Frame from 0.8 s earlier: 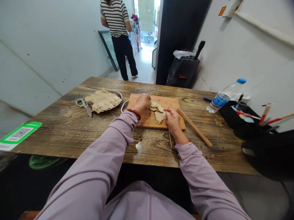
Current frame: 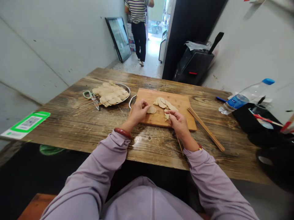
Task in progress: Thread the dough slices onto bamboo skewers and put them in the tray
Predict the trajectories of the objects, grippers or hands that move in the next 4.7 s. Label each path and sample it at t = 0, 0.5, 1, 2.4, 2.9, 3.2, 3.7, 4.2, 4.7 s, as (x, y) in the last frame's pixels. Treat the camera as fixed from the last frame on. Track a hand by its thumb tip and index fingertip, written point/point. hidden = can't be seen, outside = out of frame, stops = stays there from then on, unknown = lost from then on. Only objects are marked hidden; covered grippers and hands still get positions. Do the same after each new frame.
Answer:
single bamboo skewer: (175, 131) (174, 133) (168, 136) (169, 139) (168, 136) (168, 136) (168, 135) stops
right hand: (168, 115)/(165, 113) (166, 117)/(163, 116) (161, 122)/(157, 117) (158, 125)/(154, 119) (159, 124)/(154, 119) unknown

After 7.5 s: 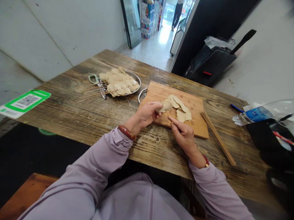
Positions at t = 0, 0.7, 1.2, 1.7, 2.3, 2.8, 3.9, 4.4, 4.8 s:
single bamboo skewer: (178, 137) (178, 136) (177, 136) (176, 137) (175, 135) (176, 134) (176, 132) (181, 124) (180, 123)
oval dough slice: (166, 106) (168, 107) (169, 107) (169, 107) (171, 109) (162, 101) (169, 110) (179, 108) (177, 109)
left hand: (166, 106)/(163, 108) (167, 108)/(166, 109) (168, 107)/(167, 107) (168, 108)/(165, 112) (171, 110)/(166, 115) (165, 101)/(162, 104) (174, 109)/(170, 114) (160, 102)/(161, 102) (157, 109)/(156, 108)
right hand: (172, 125)/(166, 118) (171, 124)/(166, 116) (172, 124)/(166, 116) (171, 124)/(166, 115) (171, 121)/(168, 120) (167, 121)/(164, 122) (169, 121)/(166, 123) (179, 116)/(176, 117) (178, 117)/(174, 118)

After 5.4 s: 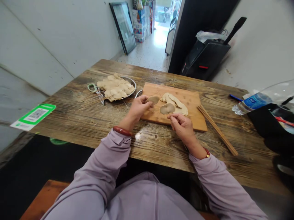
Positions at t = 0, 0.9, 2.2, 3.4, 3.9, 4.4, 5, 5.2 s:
single bamboo skewer: (174, 122) (168, 125) stops
oval dough slice: (167, 109) (161, 115) stops
oval dough slice: (153, 100) (147, 97) (151, 99) stops
left hand: (154, 103)/(152, 103) (150, 98)/(148, 98) (153, 101)/(153, 100) (153, 98)/(151, 100) (151, 99)/(150, 100) (150, 99)/(149, 100) (153, 100)/(151, 100) (153, 100)/(150, 99)
right hand: (170, 117)/(167, 119) (165, 123)/(161, 124) (164, 123)/(162, 124) (166, 122)/(162, 121) stops

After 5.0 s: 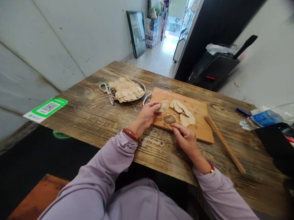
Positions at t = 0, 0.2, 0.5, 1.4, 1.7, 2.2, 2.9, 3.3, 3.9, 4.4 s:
oval dough slice: (170, 119) (170, 119) (169, 119) (171, 118) (169, 118) (166, 115) (166, 115) (165, 116) (168, 113) (169, 115)
left hand: (163, 106)/(160, 105) (163, 105)/(160, 104) (165, 104)/(162, 105) (166, 103)/(167, 105) (168, 107)/(167, 107) (167, 103)/(164, 106) (169, 107)/(166, 107) (169, 109)/(163, 107) (170, 105)/(169, 104) (171, 108)/(169, 107)

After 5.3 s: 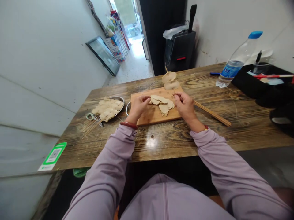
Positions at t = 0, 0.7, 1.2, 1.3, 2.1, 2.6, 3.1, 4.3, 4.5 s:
single bamboo skewer: (175, 95) (173, 95) (173, 95) (173, 95) (172, 96) (161, 109) (157, 121) stops
oval dough slice: (172, 85) (170, 85) (169, 86) (169, 86) (168, 87) (154, 102) (150, 115) stops
oval dough slice: (169, 78) (167, 77) (166, 78) (166, 78) (165, 79) (149, 97) (143, 110) stops
oval dough slice: hidden hidden (163, 95) (163, 95) (154, 98) (138, 107) (132, 105) (130, 105) (130, 105)
left hand: (151, 100)/(151, 99) (160, 99)/(165, 96) (162, 99)/(164, 100) (162, 99)/(165, 100) (153, 96)/(153, 94) (139, 108)/(137, 105) (132, 106)/(130, 105) stops
right hand: (175, 95)/(172, 95) (173, 96)/(170, 96) (173, 96)/(169, 97) (173, 96)/(169, 97) (172, 97)/(169, 98) (159, 111)/(159, 112) (157, 123)/(156, 124) stops

